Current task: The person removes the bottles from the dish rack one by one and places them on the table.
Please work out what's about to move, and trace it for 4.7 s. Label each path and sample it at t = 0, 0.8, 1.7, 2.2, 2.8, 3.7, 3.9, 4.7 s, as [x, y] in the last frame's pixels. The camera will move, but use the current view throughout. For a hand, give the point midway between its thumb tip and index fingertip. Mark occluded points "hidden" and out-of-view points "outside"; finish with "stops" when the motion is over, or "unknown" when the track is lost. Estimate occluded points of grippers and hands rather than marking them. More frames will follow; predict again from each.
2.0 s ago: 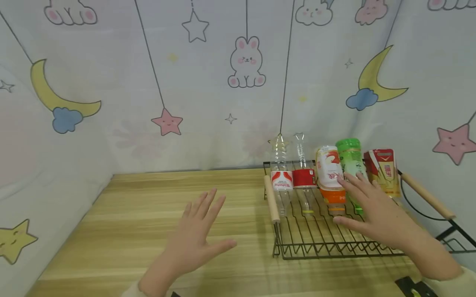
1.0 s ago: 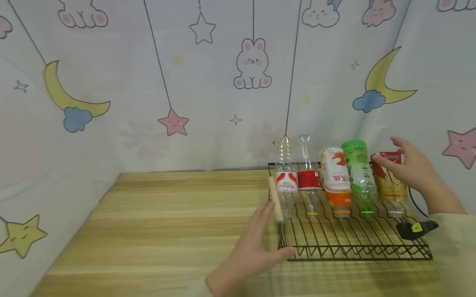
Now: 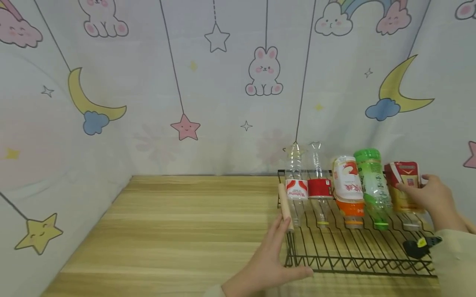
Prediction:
red and gold labeled bottle: [405, 191] [405, 190] [407, 178] [396, 160] [361, 161] [313, 188] [307, 194] [286, 209]
right hand: [408, 180] [403, 187] [407, 174] [397, 159] [358, 162] [310, 191] [302, 196] [278, 208]

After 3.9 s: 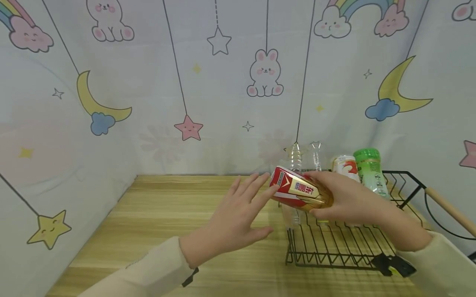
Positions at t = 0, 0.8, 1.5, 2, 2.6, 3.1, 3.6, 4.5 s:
red and gold labeled bottle: [303, 191] [283, 205] [277, 211] [276, 214] [274, 214] [272, 211] [256, 202] [203, 172]
left hand: [271, 207] [278, 211] [276, 216] [277, 218] [275, 217] [272, 213] [252, 202] [198, 176]
right hand: [300, 193] [278, 205] [272, 212] [271, 214] [268, 215] [267, 211] [279, 196] [339, 166]

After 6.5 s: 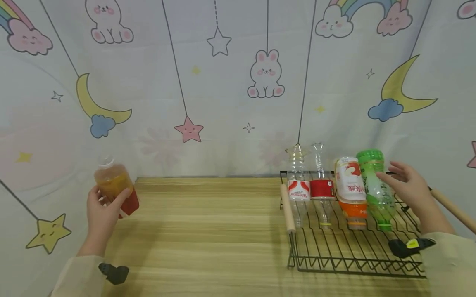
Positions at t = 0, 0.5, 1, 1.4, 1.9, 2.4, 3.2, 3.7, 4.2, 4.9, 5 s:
red and gold labeled bottle: [116, 187] [117, 196] [114, 206] stops
green plastic bottle: [377, 189] [377, 189] [377, 189] [377, 189] [377, 189] [376, 189] [378, 187] [384, 178] [382, 173] [378, 165] [376, 165]
left hand: [112, 185] [112, 193] [109, 201] [110, 204] [111, 205] [110, 206] [107, 204] [103, 197] [100, 189] [102, 182] [104, 181]
right hand: [378, 166] [379, 171] [378, 175] [377, 179] [376, 181] [373, 186] [375, 184] [383, 178] unknown

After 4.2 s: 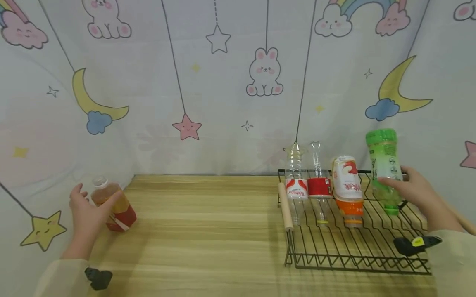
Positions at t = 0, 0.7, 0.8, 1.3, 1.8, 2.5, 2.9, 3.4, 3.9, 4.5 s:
green plastic bottle: [379, 171] [376, 164] [373, 164] [361, 165] [341, 166] [322, 173] [312, 179] [303, 186] [292, 190] [284, 195]
left hand: [97, 186] [99, 179] [100, 179] [115, 174] [145, 175] [178, 183] [191, 187] [205, 191] [214, 193] [224, 195]

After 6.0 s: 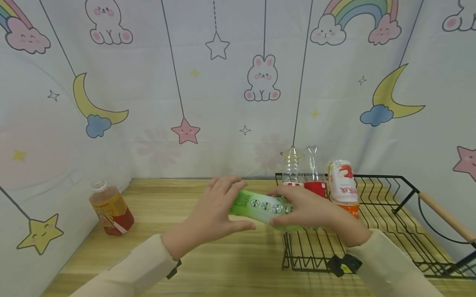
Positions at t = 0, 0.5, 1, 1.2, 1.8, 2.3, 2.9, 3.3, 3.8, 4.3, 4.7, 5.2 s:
green plastic bottle: [261, 207] [259, 208] [258, 211] [258, 211] [257, 213] [256, 214] [255, 213] [255, 211] [252, 205] [241, 196] [232, 188] [221, 176]
left hand: [247, 203] [251, 205] [253, 209] [253, 210] [252, 213] [252, 214] [251, 213] [250, 212] [245, 207] [234, 198] [226, 191] [214, 180]
right hand: [262, 208] [260, 209] [259, 210] [259, 211] [257, 213] [256, 214] [255, 213] [256, 209] [262, 201] [276, 191] [292, 182] [313, 173]

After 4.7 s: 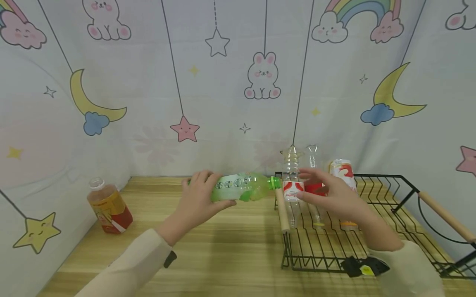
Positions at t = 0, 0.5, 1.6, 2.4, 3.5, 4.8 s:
green plastic bottle: [232, 187] [221, 174] [191, 162] [180, 165] [169, 171] [162, 179]
left hand: [226, 190] [213, 179] [185, 169] [177, 172] [168, 174] [162, 180]
right hand: [292, 181] [313, 172] [338, 164] [345, 165] [346, 174] [341, 185]

